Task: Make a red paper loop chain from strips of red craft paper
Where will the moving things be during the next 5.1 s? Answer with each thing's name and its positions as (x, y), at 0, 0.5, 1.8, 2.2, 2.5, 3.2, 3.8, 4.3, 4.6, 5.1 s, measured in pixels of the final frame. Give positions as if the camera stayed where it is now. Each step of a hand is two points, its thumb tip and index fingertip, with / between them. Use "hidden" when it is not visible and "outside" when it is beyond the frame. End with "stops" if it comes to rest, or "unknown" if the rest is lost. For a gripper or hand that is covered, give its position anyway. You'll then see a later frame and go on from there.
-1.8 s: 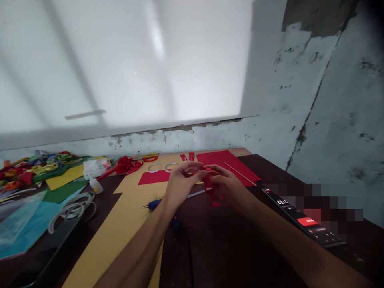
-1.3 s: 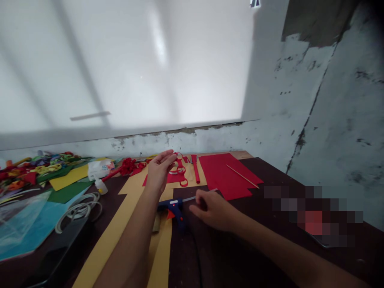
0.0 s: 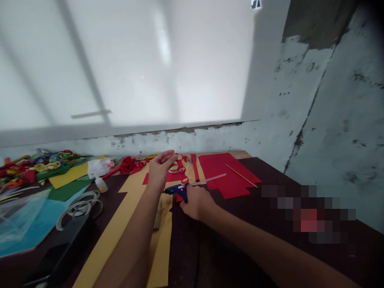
red paper loop chain: (182, 169) (160, 159) (188, 173) (193, 176) (194, 175) (195, 175) (194, 176) (192, 175) (190, 174) (181, 166)
blue hot glue gun: (179, 191) (189, 186) (234, 160) (226, 166) (224, 167) (223, 167) (222, 168) (221, 168) (219, 170) (210, 184)
left hand: (177, 156)/(174, 151) (154, 147)/(150, 144) (190, 161)/(185, 154) (194, 163)/(190, 156) (196, 164)/(192, 157) (196, 166)/(193, 156) (195, 165)/(192, 157) (195, 165)/(192, 158) (194, 165)/(192, 157) (176, 153)/(171, 147)
right hand: (184, 201)/(188, 195) (192, 196)/(197, 192) (226, 169)/(229, 174) (216, 174)/(217, 180) (216, 174)/(217, 182) (214, 174)/(222, 188) (214, 175)/(221, 187) (213, 176)/(220, 187) (213, 179)/(222, 187) (206, 190)/(216, 199)

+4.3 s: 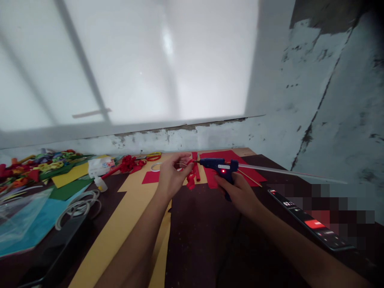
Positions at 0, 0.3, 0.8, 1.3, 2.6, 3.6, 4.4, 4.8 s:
red paper loop chain: (191, 174) (189, 173) (179, 165) (185, 165) (215, 183) (214, 183) (213, 183) (211, 187)
blue hot glue gun: (221, 167) (219, 169) (209, 184) (170, 200) (168, 205) stops
left hand: (194, 164)/(192, 156) (193, 164)/(191, 156) (174, 151)/(169, 145) (180, 154)/(175, 146) (211, 172)/(210, 168) (210, 172)/(210, 167) (209, 171)/(208, 164) (205, 170)/(210, 171)
right hand: (213, 175)/(221, 187) (213, 179)/(223, 187) (207, 189)/(217, 199) (165, 203)/(177, 212) (215, 172)/(214, 170) (216, 172)/(214, 169) (215, 172)/(215, 170) (215, 172)/(212, 171)

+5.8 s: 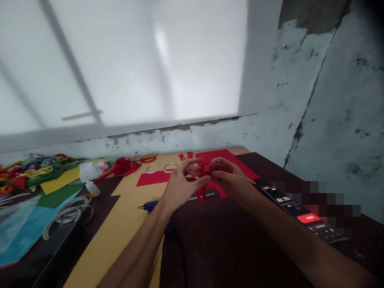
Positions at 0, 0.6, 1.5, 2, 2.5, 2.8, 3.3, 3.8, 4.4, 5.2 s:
red paper loop chain: (203, 180) (204, 176) (204, 179) (203, 180) (202, 182) (204, 184) (204, 184) (206, 184) (207, 192) (203, 186)
left hand: (208, 177)/(204, 162) (204, 176)/(209, 174) (205, 175)/(208, 174) (201, 172)/(204, 168) (200, 172)/(204, 167) (201, 173)/(207, 170) (201, 173)/(206, 169) (200, 172)/(207, 170) (207, 176)/(206, 180) (202, 167)/(196, 177)

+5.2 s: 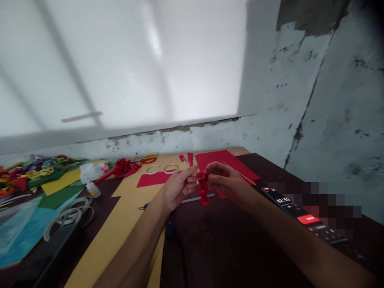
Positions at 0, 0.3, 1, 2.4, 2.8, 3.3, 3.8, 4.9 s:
red paper loop chain: (203, 187) (203, 186) (204, 187) (205, 190) (204, 184) (200, 180) (213, 177) (206, 182)
left hand: (202, 168)/(196, 178) (204, 172)/(200, 181) (203, 173)/(202, 179) (202, 174)/(196, 181) (200, 167)/(198, 175) (194, 164)/(192, 172) (189, 166)/(189, 175) (201, 181)/(205, 181)
right hand: (210, 178)/(208, 170) (208, 180)/(206, 174) (209, 176)/(207, 171) (206, 181)/(204, 175) (203, 186)/(199, 173) (202, 193)/(200, 185) (215, 179)/(210, 176) (212, 168)/(212, 169)

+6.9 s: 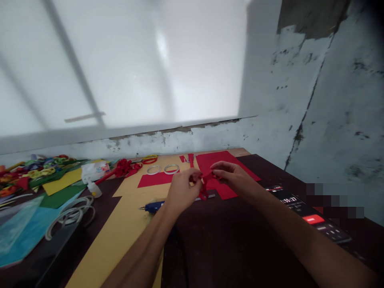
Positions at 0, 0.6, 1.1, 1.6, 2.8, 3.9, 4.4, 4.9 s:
red paper loop chain: (206, 182) (210, 178) (211, 178) (209, 175) (222, 178) (223, 181) (217, 180) (202, 174)
left hand: (198, 180)/(203, 178) (215, 193)/(214, 189) (210, 188)/(211, 184) (202, 182)/(202, 178) (197, 183)/(196, 188) (199, 186)/(198, 190) (198, 185)/(197, 189) (205, 174)/(203, 173)
right hand: (213, 171)/(211, 170) (219, 164)/(217, 163) (220, 166)/(219, 165) (220, 167)/(220, 165) (231, 172)/(228, 171) (225, 196)/(230, 188) (219, 183)/(223, 187) (207, 181)/(200, 179)

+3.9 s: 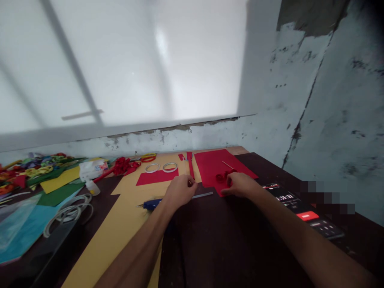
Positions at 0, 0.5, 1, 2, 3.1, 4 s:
red paper loop chain: (221, 179) (215, 178) (201, 172) (194, 169) (199, 170) (199, 167)
left hand: (197, 184)/(196, 188) (196, 183)/(195, 187) (203, 172)/(202, 171) (200, 172)/(197, 170) (203, 171)/(203, 165) (199, 167)/(195, 157)
right hand: (223, 193)/(228, 186) (217, 181)/(221, 185) (205, 179)/(198, 177) (207, 171)/(206, 171) (210, 166)/(209, 168) (207, 171)/(206, 159)

